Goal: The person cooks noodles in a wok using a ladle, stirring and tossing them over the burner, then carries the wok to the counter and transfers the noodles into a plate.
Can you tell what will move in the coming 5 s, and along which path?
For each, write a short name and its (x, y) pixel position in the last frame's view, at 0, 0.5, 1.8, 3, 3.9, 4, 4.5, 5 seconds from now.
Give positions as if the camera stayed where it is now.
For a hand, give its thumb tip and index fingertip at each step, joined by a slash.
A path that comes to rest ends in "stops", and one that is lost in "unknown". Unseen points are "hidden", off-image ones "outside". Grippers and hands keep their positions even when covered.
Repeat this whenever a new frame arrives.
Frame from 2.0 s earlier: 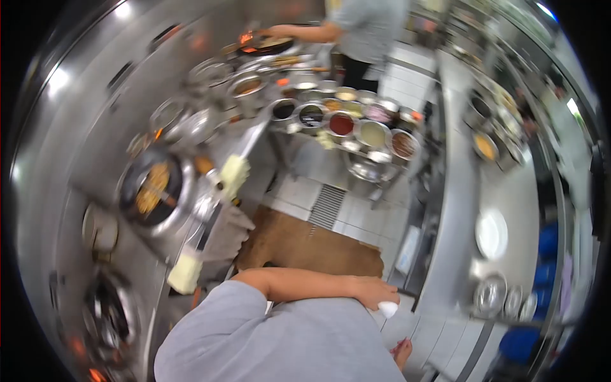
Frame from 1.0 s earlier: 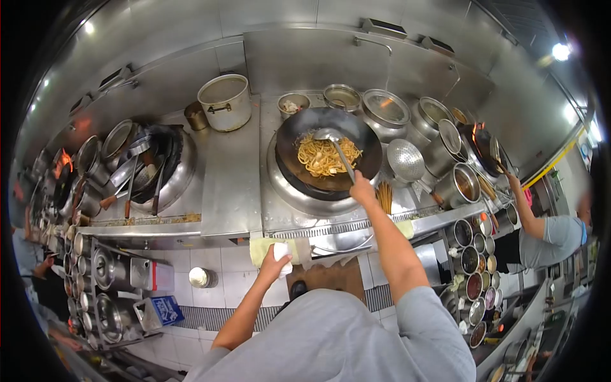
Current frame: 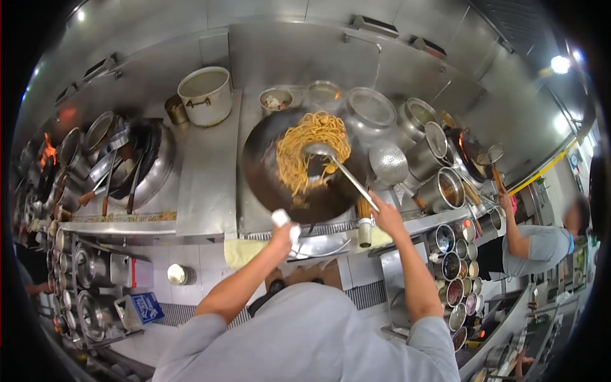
black wok: (305, 166) (308, 161) (313, 151) (308, 156) (303, 166) (304, 158) (309, 151) (312, 150)
long steel ladle with wooden handle: (347, 175) (345, 184) (376, 192) (343, 186) (360, 176) (387, 177) (385, 181) (352, 178)
folded white cloth: (286, 226) (290, 207) (261, 234) (295, 197) (287, 220) (288, 203) (291, 191) (248, 233)
stir-fried noodles: (311, 150) (303, 161) (310, 155) (313, 165) (306, 147) (304, 153) (307, 156) (310, 151)
left hand: (294, 221)/(294, 214) (294, 205)/(292, 200) (256, 222)/(265, 222) (299, 188)/(297, 188) (293, 218)/(290, 209) (293, 200)/(291, 197) (296, 185)/(294, 184) (253, 225)/(253, 224)
right hand: (371, 208)/(372, 189) (375, 214)/(371, 197) (405, 214)/(410, 208) (380, 209)/(373, 194) (391, 206)/(388, 187) (419, 204)/(414, 187) (417, 196)/(409, 180) (386, 195)/(382, 179)

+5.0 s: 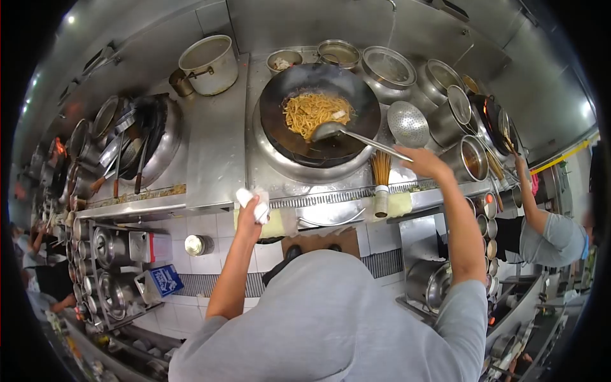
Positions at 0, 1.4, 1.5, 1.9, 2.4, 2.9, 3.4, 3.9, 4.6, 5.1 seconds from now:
long steel ladle with wooden handle: (368, 142) (335, 118) (339, 127) (349, 152) (349, 151) (368, 143) (377, 123) (328, 122) (350, 141) (341, 149)
folded white cloth: (253, 204) (300, 162) (298, 159) (305, 160) (306, 170) (304, 184) (304, 161) (305, 161) (295, 176) (289, 164)
stir-fried noodles: (317, 114) (320, 116) (324, 118) (322, 123) (315, 115) (314, 110) (326, 115) (315, 116) (316, 118) (302, 119)
left hand: (258, 195)/(259, 194) (294, 145)/(303, 152) (296, 144)/(300, 149) (309, 152)/(308, 153) (308, 164)/(307, 160) (307, 176)/(306, 170) (302, 147)/(306, 152) (304, 147)/(306, 151) (298, 172)/(297, 168) (292, 156)/(291, 157)
right hand: (403, 162)/(399, 145) (358, 138)/(354, 122) (374, 144)/(363, 126) (382, 187)/(379, 165) (377, 189)/(377, 166) (392, 193)/(394, 173) (383, 151)/(387, 140) (346, 144)/(345, 130) (372, 178)/(374, 157) (369, 181)/(370, 163)

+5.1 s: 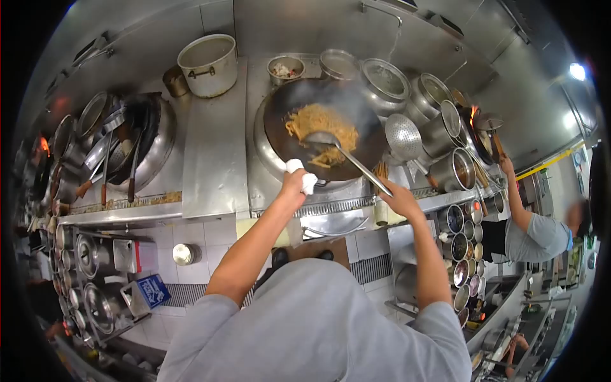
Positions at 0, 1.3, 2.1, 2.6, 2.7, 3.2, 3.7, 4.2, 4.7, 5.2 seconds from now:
black wok: (325, 130) (328, 134) (328, 132) (328, 121) (329, 128) (325, 142) (335, 129) (332, 146) (349, 181) (446, 330)
long steel ladle with wooden handle: (354, 161) (361, 151) (391, 150) (391, 161) (381, 163) (372, 157) (379, 172) (350, 192) (373, 246) outside
folded white cloth: (302, 175) (304, 182) (301, 180) (312, 168) (314, 173) (302, 205) (312, 202) (289, 215) (311, 234) (394, 346)
stir-fried noodles: (322, 131) (325, 130) (327, 121) (326, 125) (327, 127) (330, 121) (336, 115) (319, 153) (349, 187) (451, 348)
left hand: (305, 167)/(304, 168) (307, 176)/(306, 172) (303, 174)/(303, 171) (314, 160)/(314, 159) (318, 162)/(317, 160) (308, 192)/(308, 182) (315, 198)/(303, 185) (295, 210)/(291, 201) (318, 230)/(316, 224) (401, 345)/(402, 342)
right hand: (381, 193)/(381, 176) (383, 176)/(382, 159) (418, 181)/(415, 164) (415, 192)/(414, 174) (412, 188)/(409, 170) (393, 195)/(394, 177) (372, 184)/(372, 182) (363, 210)/(353, 203) (373, 267)/(369, 257) outside

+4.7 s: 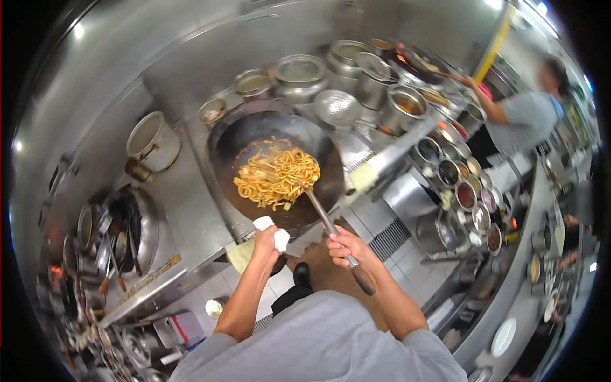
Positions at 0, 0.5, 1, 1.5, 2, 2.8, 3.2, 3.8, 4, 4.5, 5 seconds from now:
black wok: (277, 172) (464, 257) (516, 305) (534, 307) (544, 291) (543, 305) (542, 308) (542, 307) (542, 308) (545, 301) (547, 306)
long steel ladle with wooden handle: (323, 214) (482, 323) (508, 352) (524, 338) (515, 356) (529, 330) (515, 334) (514, 346) (521, 337) (504, 357) (540, 311)
folded white cloth: (273, 232) (411, 300) (486, 304) (515, 298) (526, 286) (525, 301) (528, 300) (528, 297) (528, 299) (527, 301) (529, 305)
stir-fried noodles: (277, 177) (463, 261) (511, 306) (528, 305) (536, 293) (532, 301) (522, 320) (517, 323) (518, 323) (512, 331) (516, 334)
left hand: (277, 226)/(273, 221) (420, 297)/(419, 293) (490, 306)/(489, 303) (517, 300)/(517, 297) (527, 288)/(528, 285) (527, 304)/(530, 297) (529, 302)/(532, 297) (530, 300)/(532, 295) (529, 301)/(532, 296) (529, 303)/(531, 298) (532, 306)/(535, 298)
right hand: (333, 233)/(326, 226) (473, 340)/(473, 334) (501, 363)/(502, 357) (518, 350)/(521, 343) (509, 365)/(509, 361) (524, 329)/(525, 330) (498, 355)/(508, 349) (498, 361)/(507, 357) (505, 352)/(514, 348) (483, 373)/(495, 367) (525, 324)/(534, 322)

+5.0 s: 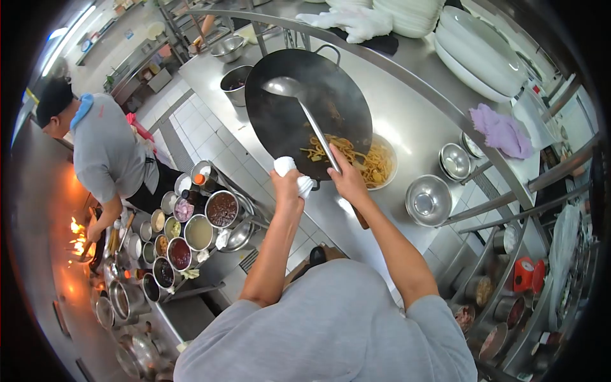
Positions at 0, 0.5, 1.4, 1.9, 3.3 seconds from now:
black wok: (308, 115) (308, 117) (312, 114) (312, 108) (204, 309)
long steel ladle with wooden handle: (317, 131) (353, 152) (365, 163) (377, 166) (260, 321)
folded white cloth: (294, 176) (288, 175) (290, 170) (298, 165) (235, 370)
left hand: (297, 169)/(285, 160) (292, 171)/(281, 160) (293, 165)/(284, 156) (300, 158)/(292, 150) (228, 366)/(226, 364)
right hand: (335, 168)/(336, 143) (376, 191)/(373, 169) (386, 201)/(383, 180) (394, 209)/(392, 188) (307, 324)/(300, 315)

